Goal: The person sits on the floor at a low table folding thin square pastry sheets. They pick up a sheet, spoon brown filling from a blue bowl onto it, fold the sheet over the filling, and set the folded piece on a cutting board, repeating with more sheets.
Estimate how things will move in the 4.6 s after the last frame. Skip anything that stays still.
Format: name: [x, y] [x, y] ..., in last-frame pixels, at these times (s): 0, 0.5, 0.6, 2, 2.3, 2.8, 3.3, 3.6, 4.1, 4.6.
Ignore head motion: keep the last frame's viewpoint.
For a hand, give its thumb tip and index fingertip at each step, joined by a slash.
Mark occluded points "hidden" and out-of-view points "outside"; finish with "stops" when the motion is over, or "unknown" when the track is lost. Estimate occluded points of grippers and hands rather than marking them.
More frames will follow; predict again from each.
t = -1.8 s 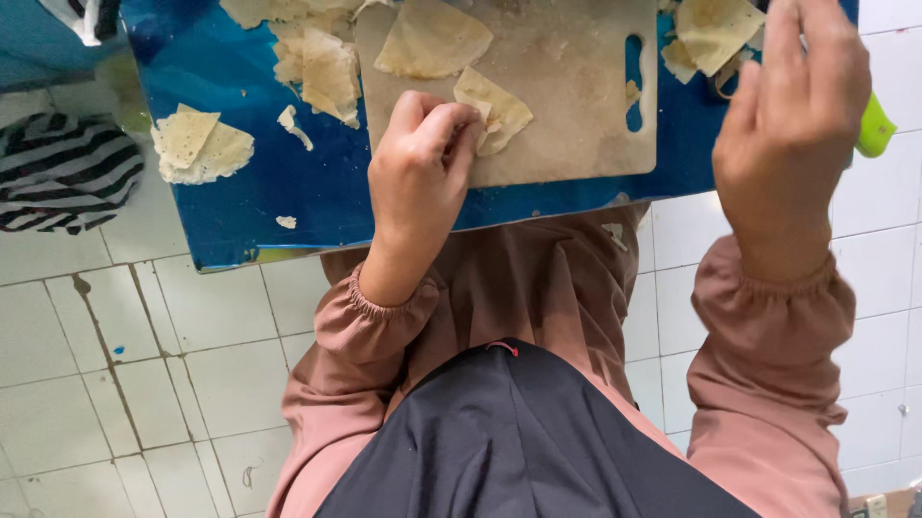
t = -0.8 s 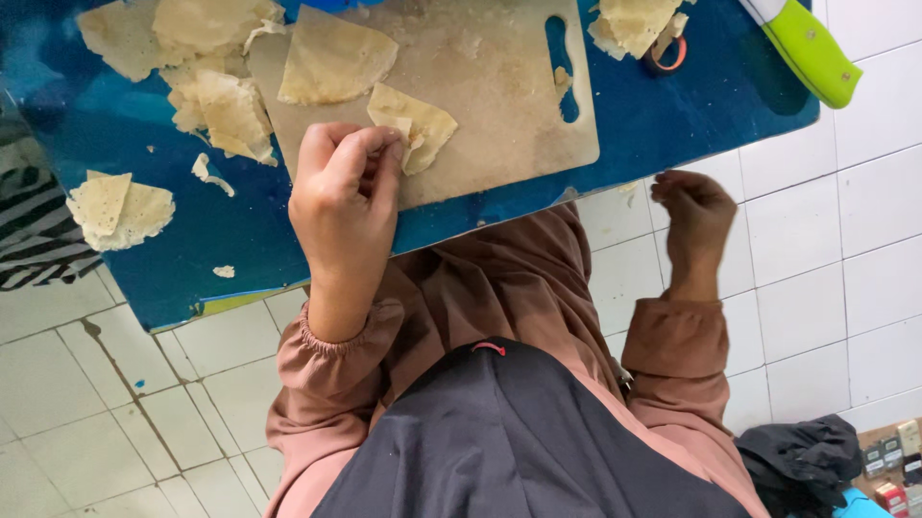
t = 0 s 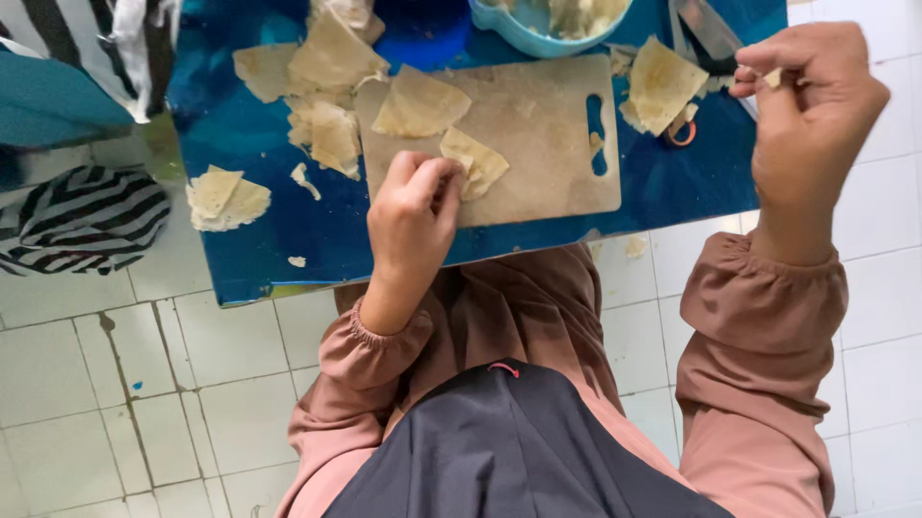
left hand: [461, 175]/[454, 170] [473, 174]/[469, 171] [474, 173]/[470, 171] [472, 193]/[473, 176] [479, 186]/[474, 176] [469, 186]/[464, 179] [466, 168]/[457, 158] [465, 196]/[465, 175] [472, 170]/[465, 145] [471, 201]/[474, 139]
right hand: [780, 71]/[756, 68] [550, 160]/[554, 149] [518, 171]/[522, 159] [512, 182]/[496, 170] [498, 171]/[502, 163] [496, 184]/[489, 169] [489, 166]/[485, 154] [495, 183]/[496, 169] [488, 175]/[485, 161] [503, 174]/[490, 145]

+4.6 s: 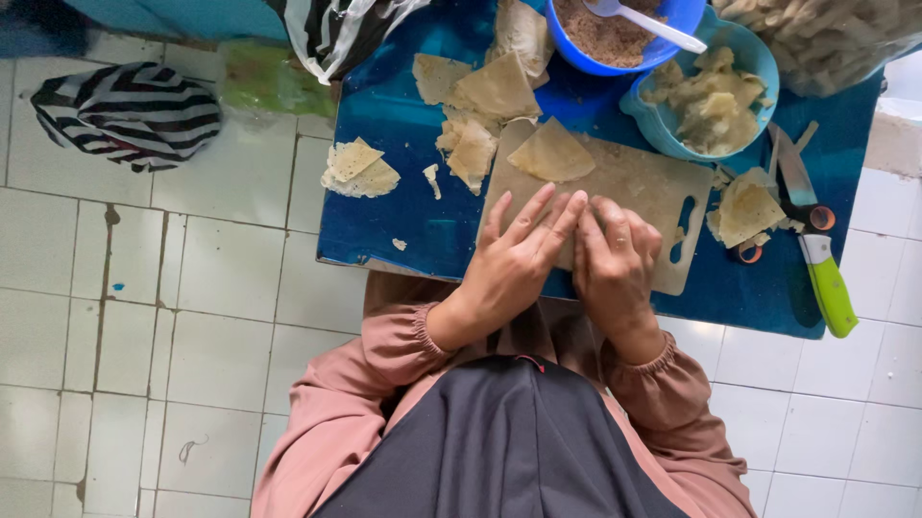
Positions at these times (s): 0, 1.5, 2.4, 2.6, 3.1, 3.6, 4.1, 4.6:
triangular pastry sheet: [552, 152] [546, 147] [604, 169] [612, 210] [607, 217] [605, 220] [600, 217] [580, 216]
white plastic spoon: [645, 22] [645, 22] [645, 22] [645, 22] [642, 12] outside [671, 7] [642, 230]
left hand: [549, 245]/[579, 200] [521, 192]/[510, 167] [592, 182]/[586, 167] [592, 203]/[597, 189] [588, 214]/[582, 209] [590, 220]/[591, 214] [580, 212]/[587, 197] [551, 212]/[546, 198]
right hand: [582, 232]/[584, 206] [564, 193]/[561, 173] [683, 192]/[687, 179] [703, 153]/[710, 135] [672, 20]/outside outside outside [681, 241]/[657, 222]

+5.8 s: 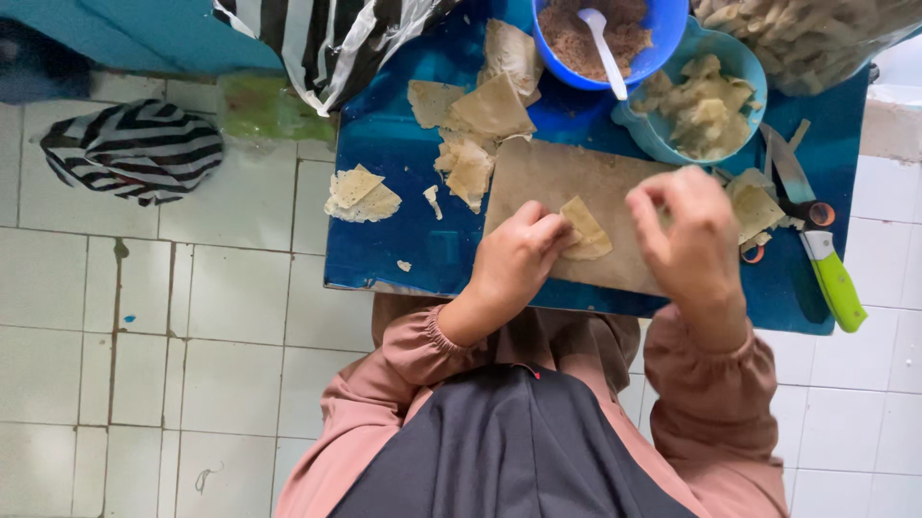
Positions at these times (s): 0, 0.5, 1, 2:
triangular pastry sheet: [583, 230] [579, 231] [569, 217] [574, 213]
left hand: [568, 237]/[563, 233] [558, 240]/[557, 229] [556, 239]/[561, 203] [554, 240]/[558, 229]
right hand: [628, 194]/[639, 187] [605, 237]/[607, 221] [565, 230]/[588, 209] [578, 239]/[583, 233]

